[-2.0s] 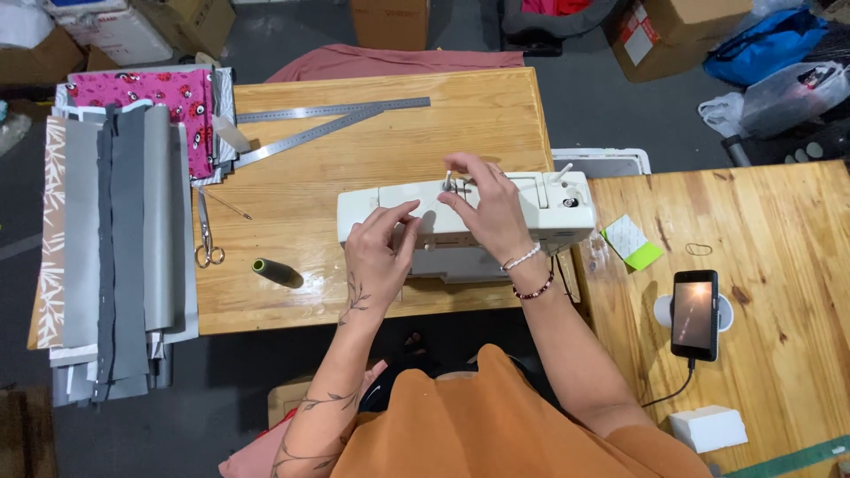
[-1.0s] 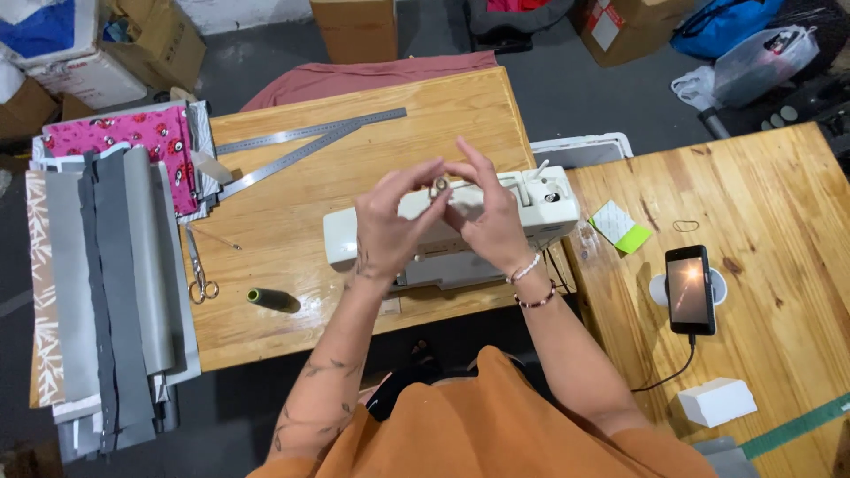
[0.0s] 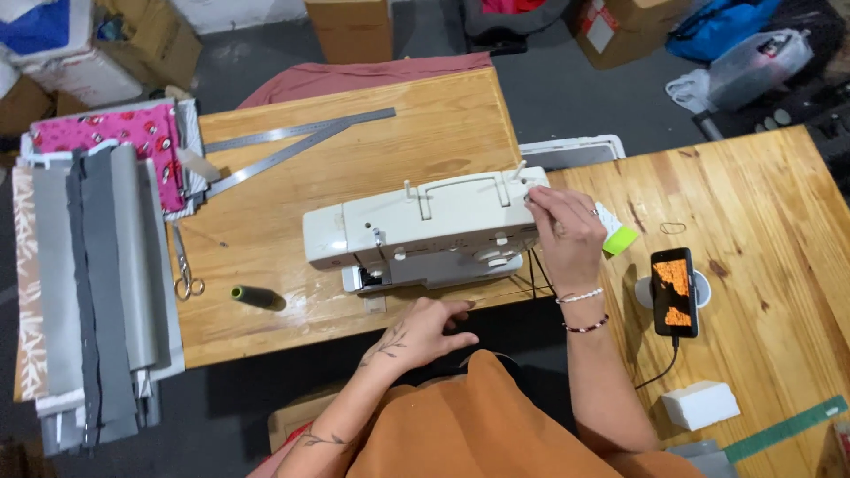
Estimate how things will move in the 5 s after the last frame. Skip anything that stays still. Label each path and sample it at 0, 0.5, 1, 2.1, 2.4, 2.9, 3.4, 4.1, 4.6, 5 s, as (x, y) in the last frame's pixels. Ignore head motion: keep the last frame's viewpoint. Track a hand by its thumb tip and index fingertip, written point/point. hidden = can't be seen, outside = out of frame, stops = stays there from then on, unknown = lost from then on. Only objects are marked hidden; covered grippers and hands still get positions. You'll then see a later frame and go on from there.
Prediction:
dark gray thread cone with green core: (258, 297) (258, 297) (250, 284) (388, 246) (403, 242) (435, 256) (444, 254) (453, 134) (466, 193) (467, 188)
left hand: (473, 339)/(470, 310) (291, 297)/(277, 291) (256, 276)/(244, 274) (410, 265)/(401, 216) (435, 272)/(421, 238) (452, 276)/(436, 234) (450, 277)/(445, 241) (449, 157)/(465, 131) (462, 210)/(480, 195) (447, 184)/(472, 158)
right hand: (528, 199)/(529, 194) (518, 201)/(537, 174) (512, 199)/(533, 177) (410, 280)/(410, 236) (398, 254)/(409, 232) (473, 225)/(472, 237) (595, 186)/(573, 192) (532, 105)/(531, 118) (547, 170)/(548, 154) (527, 178)/(525, 167)

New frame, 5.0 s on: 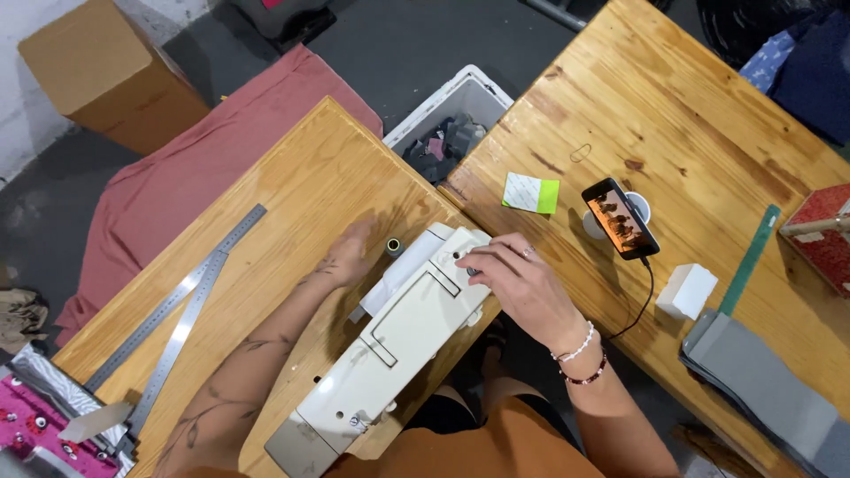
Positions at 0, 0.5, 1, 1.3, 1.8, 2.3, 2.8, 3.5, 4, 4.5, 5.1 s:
small metal bobbin with gray thread: (473, 270) (619, 316) outside outside outside outside outside outside stops
left hand: (373, 258)/(377, 215) (559, 314)/(569, 284) outside outside outside outside outside outside outside outside outside
right hand: (468, 269)/(459, 262) (638, 334)/(644, 309) outside outside outside outside outside outside outside outside outside

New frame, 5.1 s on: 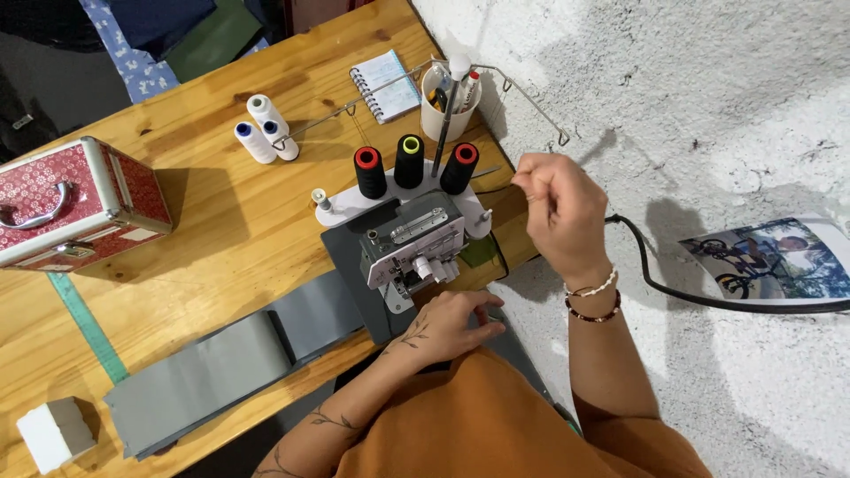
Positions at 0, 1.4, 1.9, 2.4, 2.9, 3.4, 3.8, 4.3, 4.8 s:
small metal bobbin with gray thread: (486, 215) (486, 215) (502, 202) (351, 295) (116, 439) outside outside outside outside
left hand: (499, 324)/(501, 305) (506, 333)/(508, 311) (501, 276)/(503, 264) (386, 295)/(380, 272) (120, 443)/(120, 419) outside outside outside outside
right hand: (531, 172)/(539, 208) (501, 223)/(492, 197) (502, 212)/(502, 187) (386, 282)/(372, 295) (137, 449)/(104, 453) outside outside outside outside

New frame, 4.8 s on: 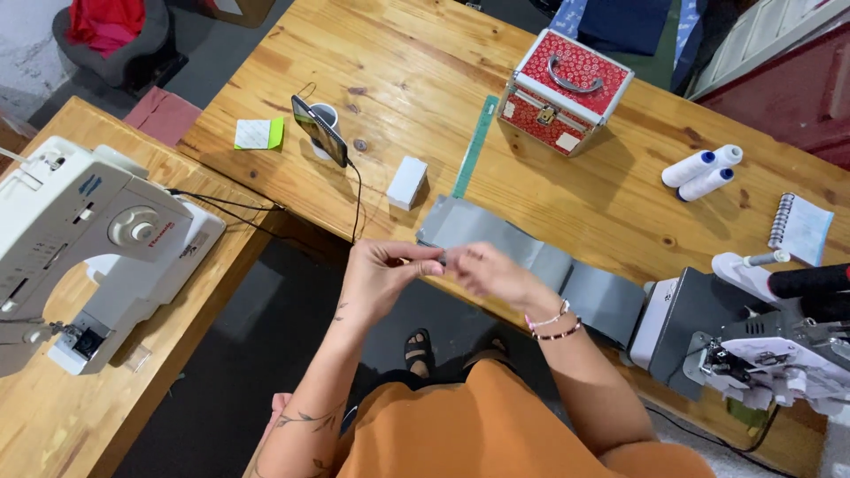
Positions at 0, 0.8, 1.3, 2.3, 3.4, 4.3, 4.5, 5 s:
small metal bobbin with gray thread: (445, 260) (455, 258) (451, 247) (457, 256) (445, 179) hidden hidden (453, 116)
small white box of bobbins: (406, 183) (406, 183) (406, 183) (406, 183) (406, 183) (413, 179) (416, 159) (452, 126)
left hand: (449, 266)/(442, 248) (456, 266)/(453, 246) (455, 254)/(452, 236) (456, 262)/(451, 242) (419, 208)/(412, 195) (408, 172)/(410, 174) (396, 148)/(403, 160) (408, 95)/(467, 95)
right hand: (457, 256)/(450, 270) (458, 237)/(462, 258) (454, 264)/(453, 289) (462, 235)/(465, 257) (441, 186)/(438, 175) (407, 204)/(427, 160) (412, 185)/(441, 125) (445, 174)/(508, 91)

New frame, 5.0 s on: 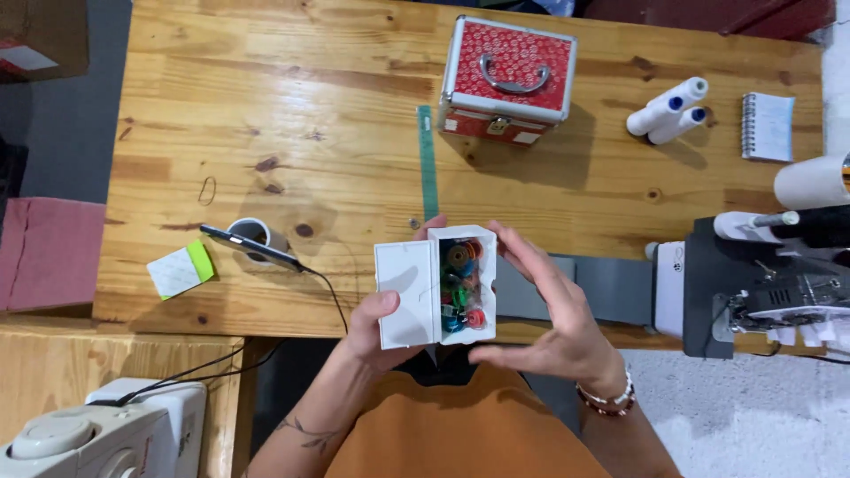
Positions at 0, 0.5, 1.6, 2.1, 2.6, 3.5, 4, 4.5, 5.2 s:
small white box of bobbins: (449, 287) (478, 273) (489, 276) (483, 275) (470, 270) (478, 273) (485, 270) (466, 269) (484, 285)
left hand: (390, 299)/(438, 214) (443, 314)/(458, 200) (448, 310)/(476, 202) (441, 315)/(470, 200) (430, 307)/(458, 193) (431, 310)/(462, 194) (467, 308)/(474, 194) (416, 301)/(451, 193) (406, 290)/(460, 212)
right hand: (470, 359)/(503, 231) (525, 277)/(518, 270) (529, 297)/(529, 297) (530, 268)/(514, 261) (534, 272)/(507, 252) (571, 270)/(535, 263) (514, 231)/(516, 236) (547, 168)/(563, 149) (517, 193)/(512, 183)

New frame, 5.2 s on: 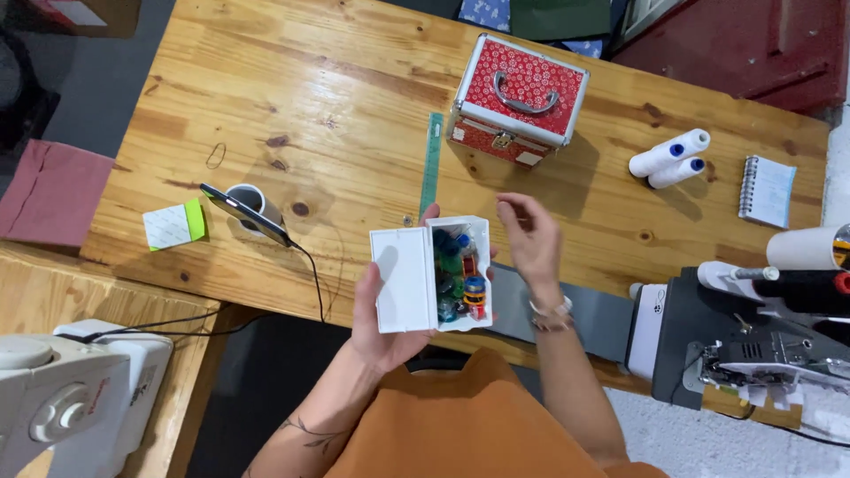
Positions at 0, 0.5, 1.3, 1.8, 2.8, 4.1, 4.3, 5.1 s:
small white box of bobbins: (445, 275) (473, 284) (463, 281) (461, 286) (450, 276) (446, 271) (441, 270) (456, 261)
small clear bobbin: hidden hidden (481, 262) (511, 227) (502, 243) stops
left hand: (365, 262)/(436, 205) (422, 271)/(458, 222) (409, 255)/(466, 246) (414, 275)/(454, 228) (404, 269)/(442, 226) (408, 259)/(439, 228) (398, 256)/(442, 228) (458, 297)/(452, 242)
right hand: (502, 206)/(499, 196) (480, 323)/(478, 314) (486, 265)/(482, 256) (520, 222)/(515, 217) (464, 326)/(458, 305) (458, 315)/(455, 304) (509, 240)/(500, 230) (531, 264)/(522, 258)

